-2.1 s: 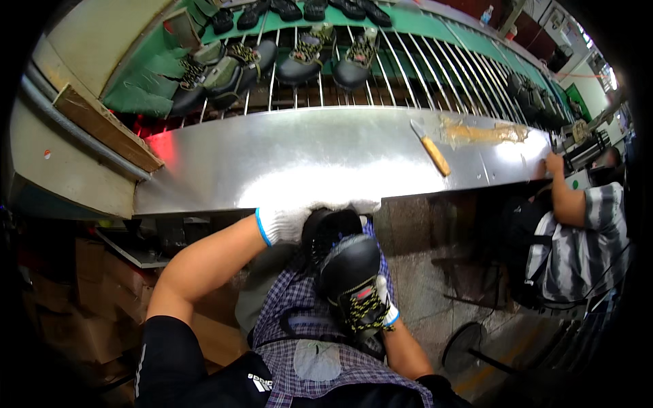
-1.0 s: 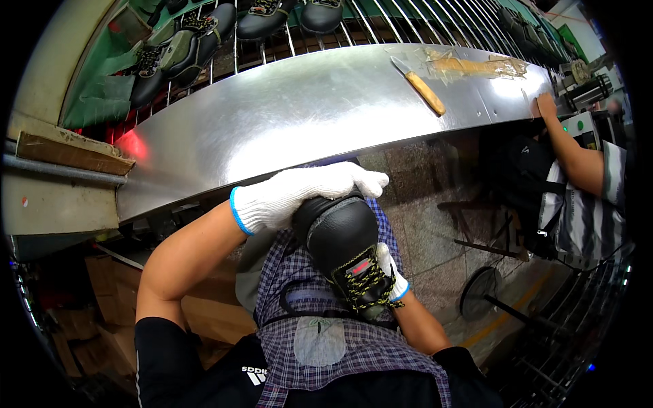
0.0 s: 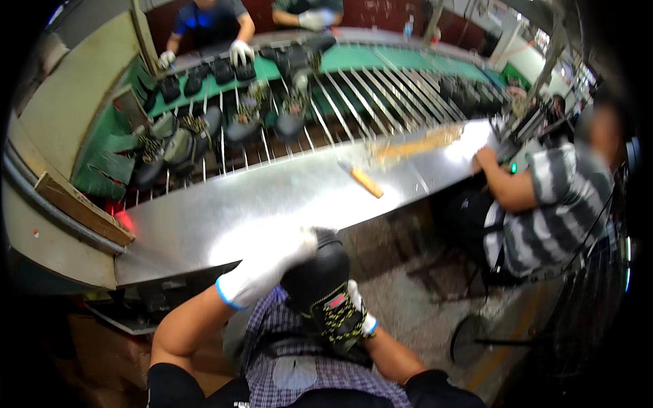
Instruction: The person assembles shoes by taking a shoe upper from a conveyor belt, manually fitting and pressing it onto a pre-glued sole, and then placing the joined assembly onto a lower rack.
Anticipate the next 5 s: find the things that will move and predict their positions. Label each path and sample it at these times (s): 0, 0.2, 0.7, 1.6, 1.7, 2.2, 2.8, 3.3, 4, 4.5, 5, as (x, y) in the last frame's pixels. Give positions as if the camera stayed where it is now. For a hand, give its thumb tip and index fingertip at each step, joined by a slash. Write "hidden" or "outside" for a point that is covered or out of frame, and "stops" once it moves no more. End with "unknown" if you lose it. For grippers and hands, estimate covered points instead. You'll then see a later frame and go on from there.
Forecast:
black shoe upper with yellow laces: (326, 291) (308, 279) (324, 301) (306, 314) (308, 312) (304, 314) (301, 318) (259, 292) (270, 292) (263, 293) (259, 294)
black rubber sole: (321, 240) (295, 223) (307, 257) (294, 270) (295, 268) (293, 272) (292, 277) (277, 252) (289, 266) (285, 267) (285, 269)
left hand: (320, 253)/(327, 231) (302, 280)/(294, 212) (298, 313)/(295, 279) (289, 289)/(294, 250) (288, 296)/(288, 251) (277, 297)/(283, 258) (282, 331)/(277, 296) (232, 233)/(236, 216) (256, 227)/(262, 234) (259, 223)/(258, 237) (256, 217)/(259, 228)
right hand: (345, 280)/(313, 284) (328, 285)/(303, 291) (326, 263)/(312, 217) (319, 270)/(310, 237) (320, 265)/(312, 235) (328, 270)/(311, 243) (321, 265)/(308, 229) (277, 273)/(278, 238) (297, 265)/(294, 241) (286, 289)/(293, 252) (292, 318)/(288, 282)

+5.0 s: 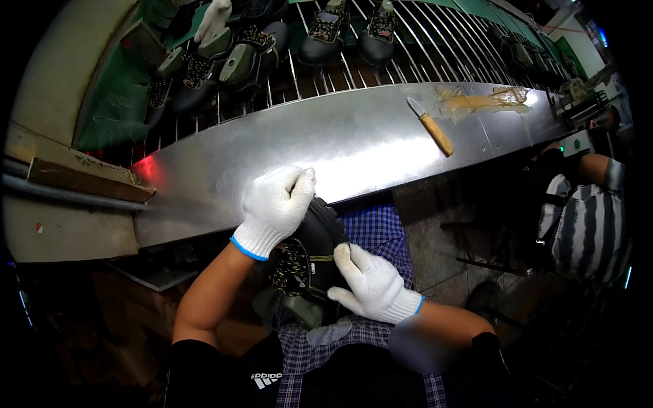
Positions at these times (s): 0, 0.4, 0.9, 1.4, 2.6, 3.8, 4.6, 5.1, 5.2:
black shoe upper with yellow laces: (306, 265) (303, 259) (307, 251) (277, 284) (208, 176) (223, 196) (217, 154) (217, 136) (218, 145)
black rubber sole: (337, 235) (329, 220) (343, 226) (286, 251) (284, 115) (254, 158) (288, 100) (256, 88) (253, 104)
left hand: (304, 171)/(306, 183) (266, 171)/(290, 170) (257, 176)/(268, 166) (245, 236)/(276, 223) (194, 201)/(183, 148) (252, 246)/(187, 192) (243, 193)/(186, 156) (242, 172)/(181, 148) (246, 181)/(182, 154)
right hand: (339, 288)/(338, 249) (332, 241)/(337, 205) (273, 186)/(267, 174) (293, 341)/(244, 304) (343, 73)/(296, 65) (277, 154)/(252, 105) (337, 61)/(312, 55) (258, 66)/(242, 53) (253, 86)/(241, 67)

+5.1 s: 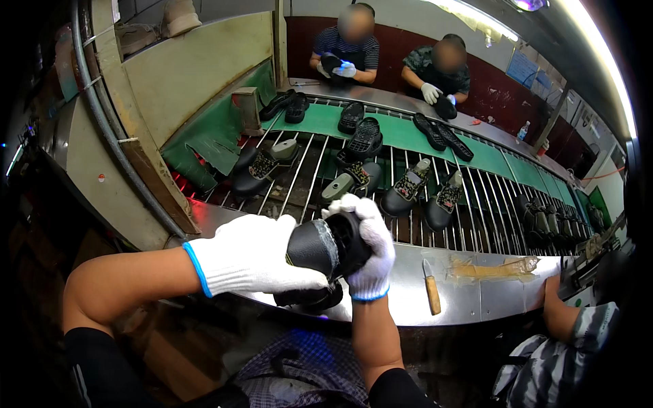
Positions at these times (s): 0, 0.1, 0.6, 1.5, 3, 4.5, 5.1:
black shoe upper with yellow laces: (309, 255) (307, 261) (337, 270) (355, 306) (281, 234) (254, 231) (248, 228)
black rubber sole: (350, 243) (343, 251) (359, 268) (365, 284) (309, 224) (281, 227) (277, 219)
left hand: (319, 287)/(276, 244) (318, 294)/(275, 249) (343, 307)/(300, 257) (349, 343)/(335, 286) (290, 227)/(268, 191) (252, 221)/(248, 185) (251, 216)/(240, 182)
right hand: (358, 231)/(350, 214) (349, 241)/(346, 223) (358, 255)/(352, 240) (370, 290)/(378, 275) (312, 251)/(330, 212) (288, 244)/(292, 220) (265, 229)/(283, 201)

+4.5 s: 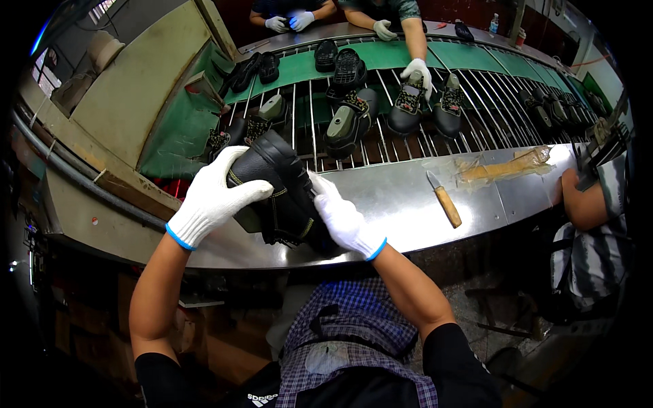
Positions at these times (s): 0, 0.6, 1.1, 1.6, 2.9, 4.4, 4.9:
black shoe upper with yellow laces: (273, 199) (266, 199) (266, 210) (357, 293) (342, 285) (337, 290) (337, 290)
black rubber sole: (301, 184) (291, 177) (286, 189) (381, 272) (368, 276) (364, 287) (361, 280)
left hand: (269, 189)/(249, 154) (266, 184)/(240, 155) (259, 223)/(236, 174) (381, 338)/(375, 312) (359, 352)/(374, 345) (343, 353)/(354, 350) (332, 349)/(350, 345)
right hand: (314, 198)/(308, 173) (285, 192)/(292, 157) (330, 223)/(332, 189) (421, 308)/(423, 263) (381, 326)/(398, 298) (354, 217)/(355, 198) (367, 298)/(366, 271)

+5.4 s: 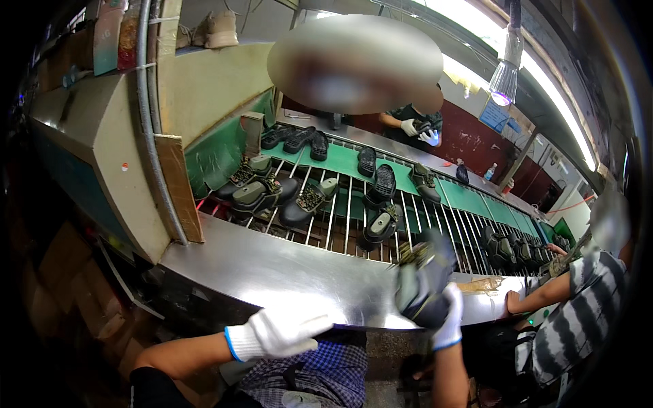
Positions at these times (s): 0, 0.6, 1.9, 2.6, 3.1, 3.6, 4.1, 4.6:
black shoe upper with yellow laces: (420, 280) (468, 244) hidden hidden hidden hidden hidden hidden
black rubber sole: (441, 280) (479, 248) hidden hidden hidden hidden hidden hidden
black rubber sole: (384, 185) (384, 185) (384, 185) (384, 185) (415, 187) (375, 269) stops
black rubber sole: (375, 192) (375, 192) (375, 192) (375, 192) (411, 198) (342, 287) (335, 291) (296, 277)
left hand: (313, 344)/(329, 320) (269, 302)/(269, 272) (457, 339)/(470, 325) (327, 305)/(322, 294) (323, 302)/(315, 299) (323, 297)/(317, 287) (347, 347)/(343, 328) (340, 266)/(323, 210)
right hand: (452, 282)/(432, 272) (352, 274)/(351, 268) (407, 302)/(407, 296) (409, 222)/(413, 204) (410, 207)/(419, 202) (353, 346)/(358, 322) (366, 316)/(374, 298) (367, 321)/(373, 305)

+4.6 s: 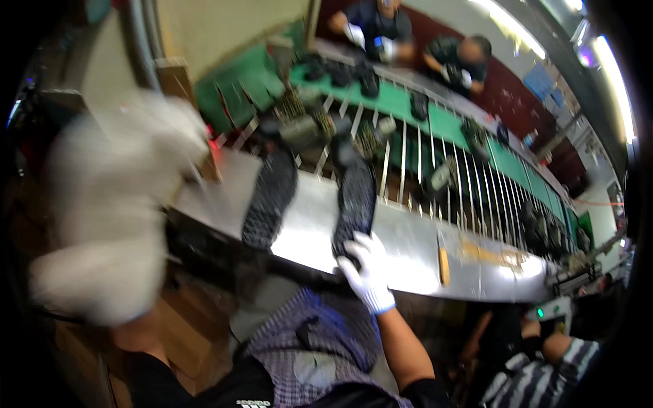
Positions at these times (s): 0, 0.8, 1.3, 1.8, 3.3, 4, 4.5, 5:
black rubber sole: (355, 209) (358, 211) (356, 214) (364, 223) (358, 219) (362, 229) stops
black shoe upper with yellow laces: (439, 181) (439, 181) (439, 181) (439, 181) (439, 181) (439, 181) (462, 180) (468, 194)
left hand: (164, 217)/(181, 142) (330, 271)/(343, 212) (368, 266)/(377, 177) (418, 301)/(426, 189) (260, 232)/(253, 203) (338, 238)/(339, 228) (341, 232)/(341, 223) (357, 236)/(352, 230)
right hand: (342, 262)/(351, 245) (339, 265)/(347, 250) (336, 265)/(346, 250) (345, 273)/(352, 257) (354, 278)/(356, 268) (473, 186)/(471, 184) (446, 186)/(458, 191) (475, 179)/(469, 179)

